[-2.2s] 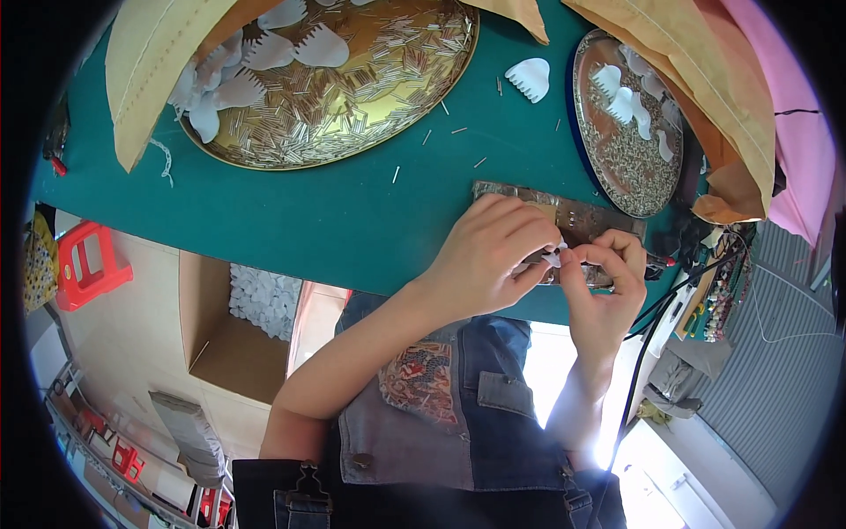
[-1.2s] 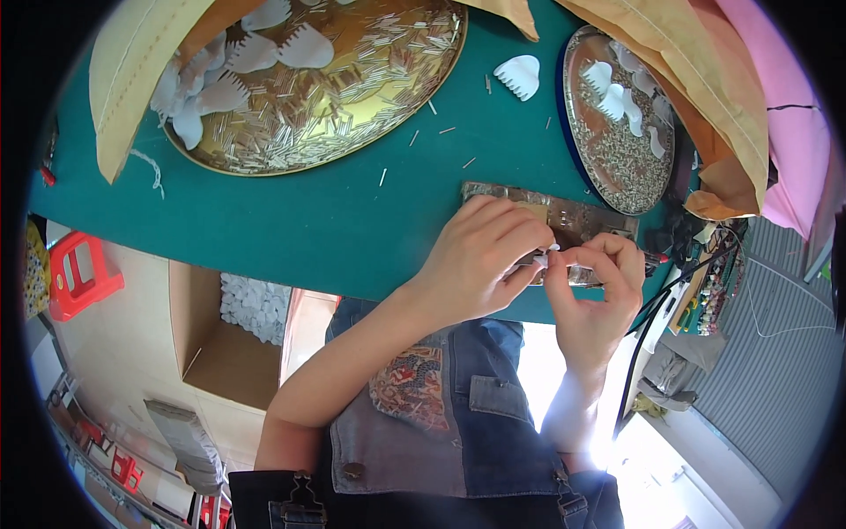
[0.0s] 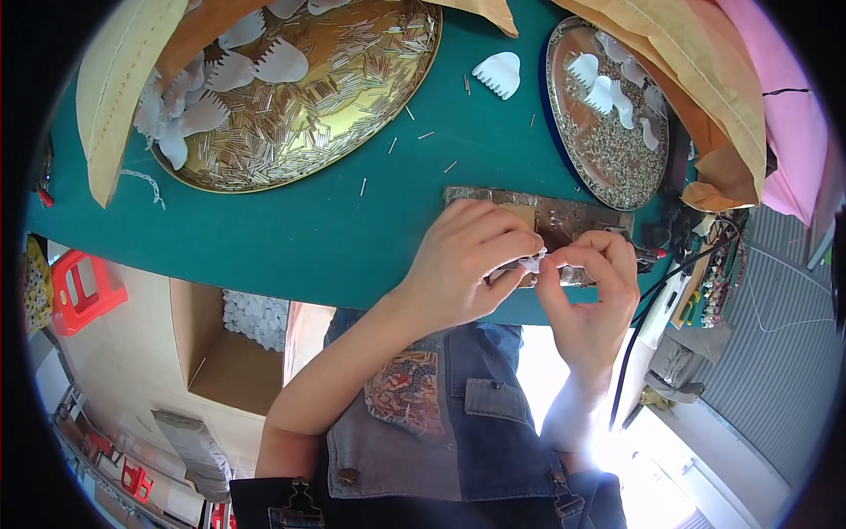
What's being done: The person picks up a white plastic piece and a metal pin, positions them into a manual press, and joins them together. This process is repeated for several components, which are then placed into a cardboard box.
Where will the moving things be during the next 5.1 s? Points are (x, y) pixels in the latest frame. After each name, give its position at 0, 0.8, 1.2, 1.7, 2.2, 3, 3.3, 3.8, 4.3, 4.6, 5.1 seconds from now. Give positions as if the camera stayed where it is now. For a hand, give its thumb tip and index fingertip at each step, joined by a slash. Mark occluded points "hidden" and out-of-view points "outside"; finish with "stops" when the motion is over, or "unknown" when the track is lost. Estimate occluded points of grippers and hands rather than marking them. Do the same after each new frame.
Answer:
white plastic hair claw half: (530, 264) (520, 271) (507, 271) (642, 199) (516, 268) (504, 257) (504, 258) (503, 257) (503, 258) stops
white plastic hair claw half: (542, 251) (532, 246) (526, 242) (520, 236) (521, 239) (509, 235) (507, 234) (510, 232) stops
left hand: (521, 269)/(535, 250) (507, 272)/(527, 246) (486, 267)/(516, 238) (479, 261)/(516, 240) (472, 269)/(513, 234) (485, 264)/(493, 248) (484, 262)/(494, 240) (482, 255)/(496, 236) (483, 255)/(497, 235) (484, 255)/(499, 236) (490, 258)/(503, 237)
right hand: (544, 271)/(553, 263) (529, 283)/(531, 266) (512, 290)/(515, 283) (636, 218)/(643, 210) (533, 291)/(533, 276) (516, 289)/(523, 271) (518, 291)/(524, 275) (620, 201)/(627, 192) (592, 169)/(593, 170) (631, 169)/(623, 164) (608, 240)/(600, 218)

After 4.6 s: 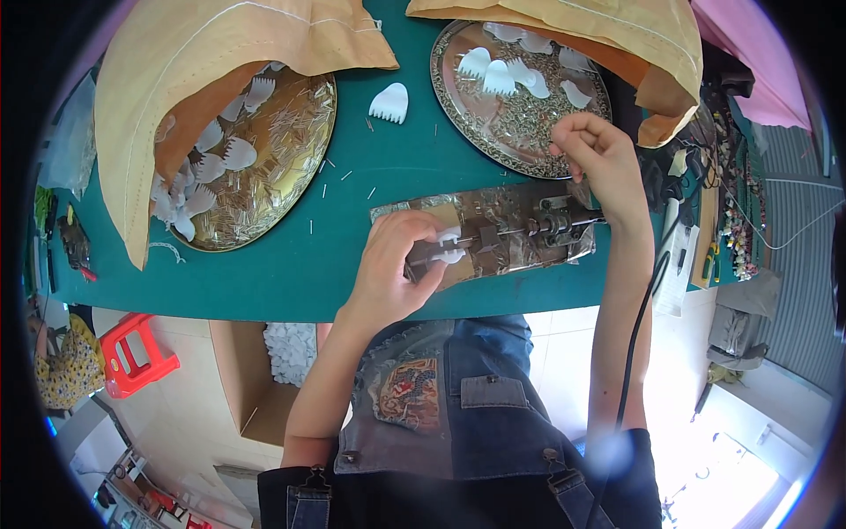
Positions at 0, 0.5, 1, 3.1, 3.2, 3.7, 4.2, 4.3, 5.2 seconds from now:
small metal spring: hidden (517, 204) (490, 243) (450, 241) (450, 242) (451, 244) (449, 242) (449, 242) (472, 240)
right hand: (552, 134)/(546, 132) (525, 208)/(512, 191) (494, 253)/(496, 240) (465, 243)/(461, 235) (467, 243)/(461, 236) (464, 249)/(460, 240) (458, 256)/(457, 242) (458, 253)/(458, 241) (481, 243)/(482, 231)

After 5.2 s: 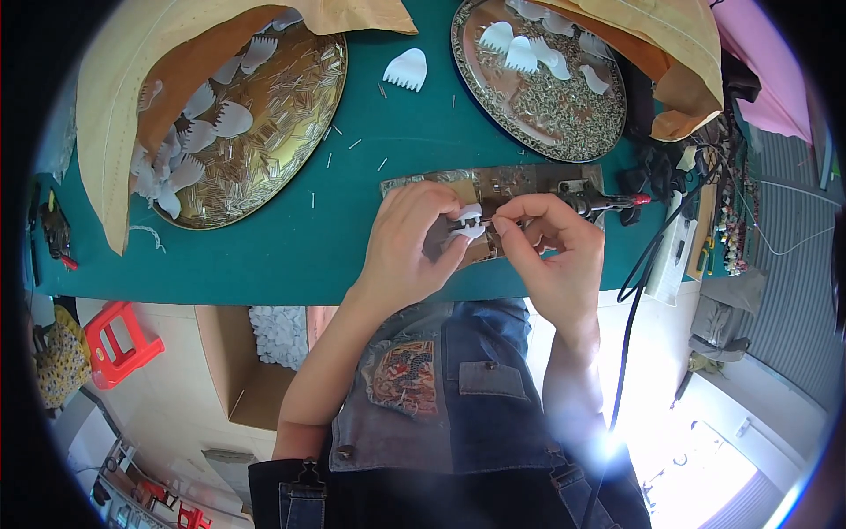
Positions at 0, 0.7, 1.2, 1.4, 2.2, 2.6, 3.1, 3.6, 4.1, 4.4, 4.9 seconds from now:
small metal spring: (490, 221) (477, 222) (472, 223) (469, 222) (461, 223) (461, 222) (462, 223) (464, 223) (466, 226) (476, 225) hidden
left hand: (460, 240)/(454, 214) (461, 241)/(455, 213) (463, 241)/(458, 213) (463, 239)/(456, 215) (453, 239)/(453, 234) stops
right hand: (500, 224)/(502, 212) (487, 239)/(486, 225) (487, 230)/(484, 219) (485, 230)/(480, 221) (476, 235)/(472, 223) (479, 233)/(474, 224) (475, 235)/(476, 224) (475, 234)/(477, 223) (479, 239)/(480, 228) (487, 238)/(489, 227) (487, 247)/(481, 230)

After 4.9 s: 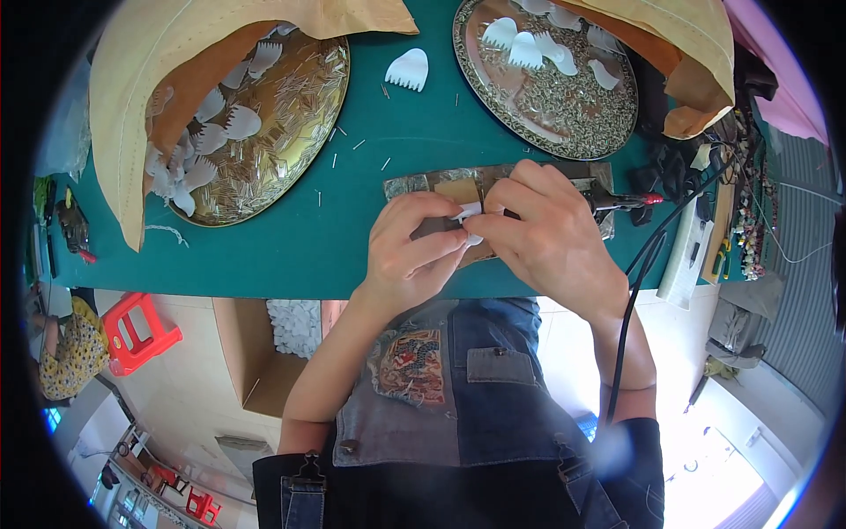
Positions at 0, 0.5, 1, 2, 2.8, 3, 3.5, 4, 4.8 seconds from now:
left hand: (457, 241)/(457, 238) (453, 242)/(455, 239) (460, 242)/(459, 239) (455, 236)/(455, 232) (466, 242)/(462, 236) (465, 240)/(461, 235) (460, 233)/(463, 224) stops
right hand: (488, 246)/(481, 229) (478, 245)/(487, 229) (582, 130)/(586, 127) (489, 226)/(477, 211) (474, 237)/(478, 209) (472, 245)/(475, 210) (481, 219)/(481, 205) (481, 218)/(481, 207) (478, 231)/(479, 222)

